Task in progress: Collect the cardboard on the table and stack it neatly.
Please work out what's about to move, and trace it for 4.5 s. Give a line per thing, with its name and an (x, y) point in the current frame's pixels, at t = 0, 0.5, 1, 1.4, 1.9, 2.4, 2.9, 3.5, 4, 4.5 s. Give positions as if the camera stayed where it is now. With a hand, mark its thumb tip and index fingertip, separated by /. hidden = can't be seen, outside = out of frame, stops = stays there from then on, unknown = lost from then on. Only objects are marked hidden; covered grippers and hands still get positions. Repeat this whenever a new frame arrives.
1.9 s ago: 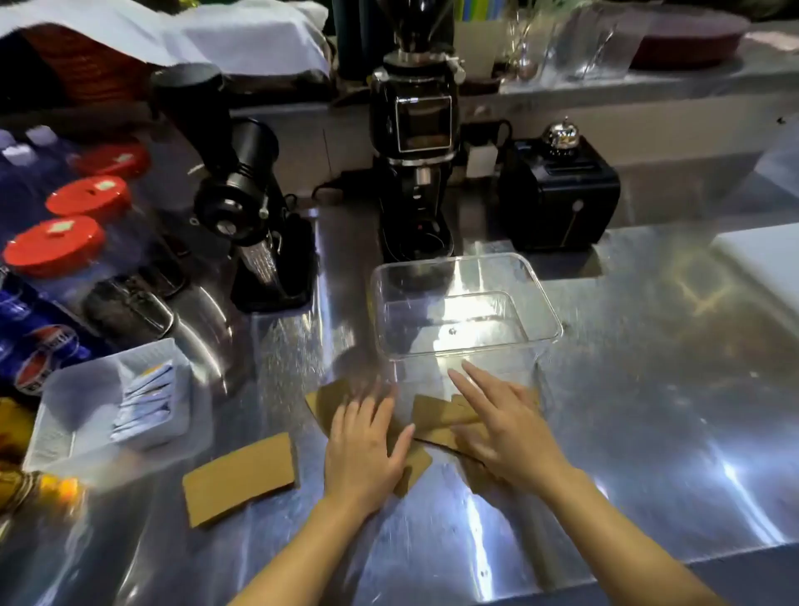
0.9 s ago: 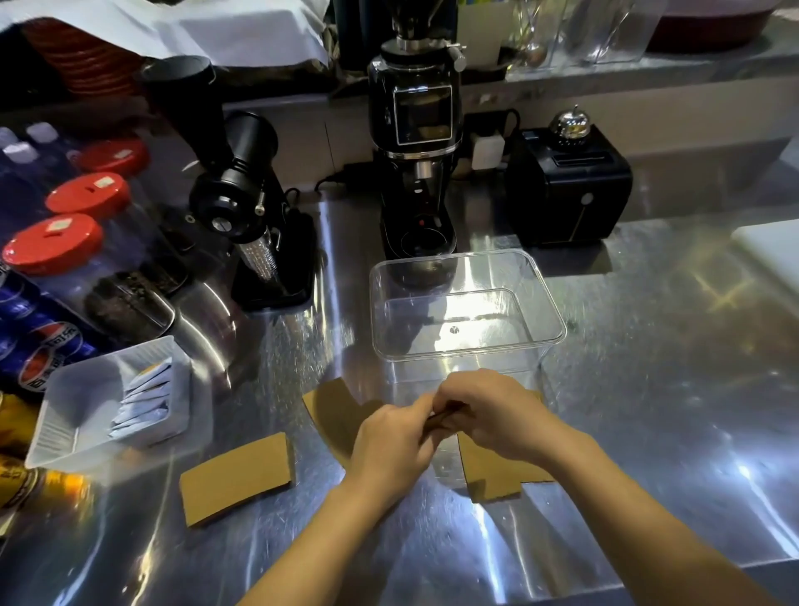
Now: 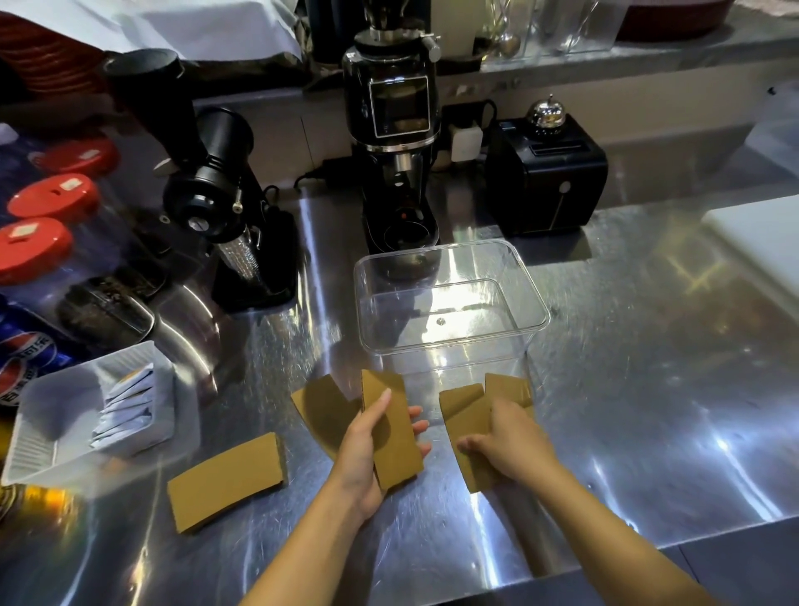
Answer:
brown cardboard sleeve: (392, 429) (395, 439) (407, 445) (420, 443) (396, 437) (356, 447) (293, 443) (308, 446) (291, 452) (255, 466)
brown cardboard sleeve: (471, 435) (422, 435) (410, 442) (423, 442) (397, 437) hidden hidden hidden hidden hidden
brown cardboard sleeve: (511, 406) (511, 406) (504, 408) (512, 418) (446, 410) (343, 436) (260, 440) hidden hidden hidden
brown cardboard sleeve: (362, 424) (362, 424) (362, 424) (362, 424) (364, 425) (365, 426) (366, 427) (336, 424) (301, 443) (260, 461)
left hand: (395, 392)/(412, 407) (411, 396)/(441, 409) (415, 417)/(436, 420) (433, 407)/(453, 426) (411, 398)/(436, 419) (372, 413)/(392, 414) (300, 404)/(321, 407) (322, 400)/(349, 405) (300, 419)/(314, 413) (273, 427)/(287, 422)
right hand: (454, 435)/(485, 422) (425, 419)/(440, 427) (470, 404)/(493, 403) (487, 427)/(539, 408) (449, 402)/(453, 400) (367, 424)/(378, 417) (362, 456)/(393, 424) (338, 417)/(344, 419) (348, 402)/(361, 407) (330, 438)/(360, 404)

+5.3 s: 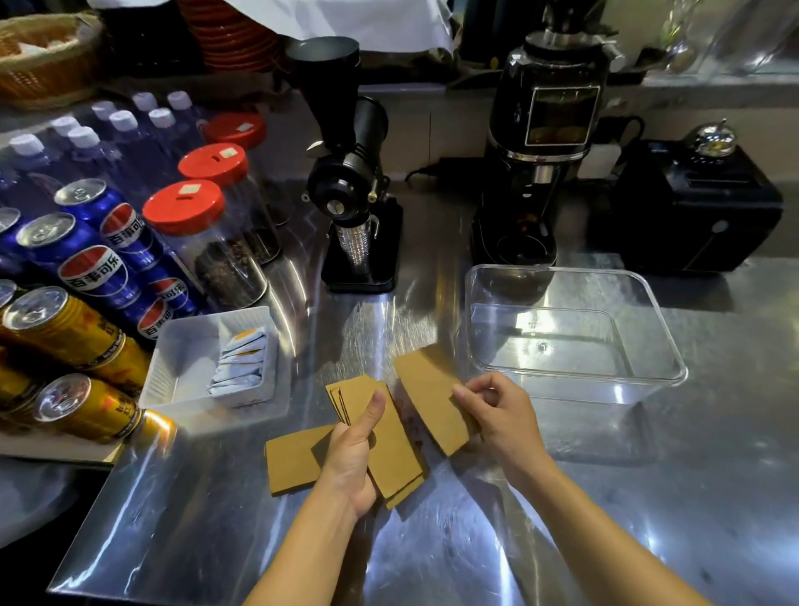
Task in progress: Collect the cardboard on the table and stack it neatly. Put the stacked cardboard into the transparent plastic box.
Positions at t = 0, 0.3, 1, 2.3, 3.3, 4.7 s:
brown cardboard sleeve: (377, 440) (394, 440) (452, 445) (478, 449) (385, 411) (325, 450)
brown cardboard sleeve: (436, 397) (419, 420) hidden hidden hidden hidden
small stack of cardboard sleeves: (310, 457) (310, 457) (310, 457) (310, 457) (310, 457) (329, 458)
left hand: (392, 394)/(406, 401) (419, 402)/(434, 408) (465, 466)/(448, 441) (440, 410)/(459, 427) (361, 419)/(358, 407) (309, 460)/(298, 441)
right hand: (449, 389)/(461, 397) (432, 418)/(451, 417) (466, 456)/(443, 432) (507, 424)/(502, 440) (416, 404)/(423, 385) (353, 448)/(367, 401)

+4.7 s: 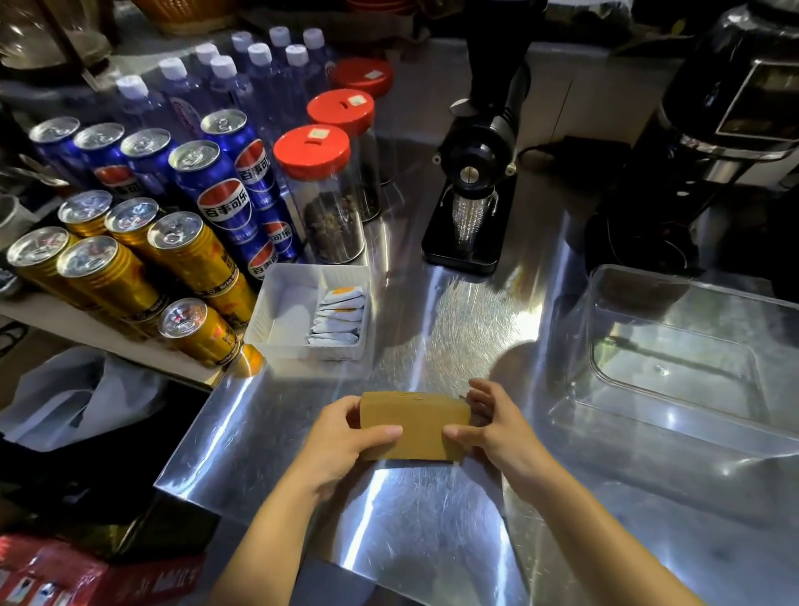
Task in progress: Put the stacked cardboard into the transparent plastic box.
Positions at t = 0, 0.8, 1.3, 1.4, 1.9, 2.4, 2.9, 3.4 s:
brown cardboard sleeve: (415, 425) (440, 422) (444, 422) (450, 422) (503, 359) (691, 299) (698, 334) (669, 333)
small stack of cardboard sleeves: (415, 432) (439, 422) (443, 423) (449, 423) (498, 361) (682, 300) (690, 335) (660, 335)
left hand: (401, 431)/(389, 409) (398, 380)/(411, 402) (395, 385)/(417, 405) (396, 383)/(418, 404) (466, 383)/(450, 335) (642, 293)/(613, 271) (673, 325)/(652, 324) (647, 322)/(633, 326)
right hand: (444, 430)/(460, 384) (466, 389)/(464, 407) (460, 398)/(463, 402) (441, 433)/(461, 400) (509, 387)/(538, 346) (745, 309)/(750, 277) (730, 337)/(728, 334) (691, 335)/(710, 334)

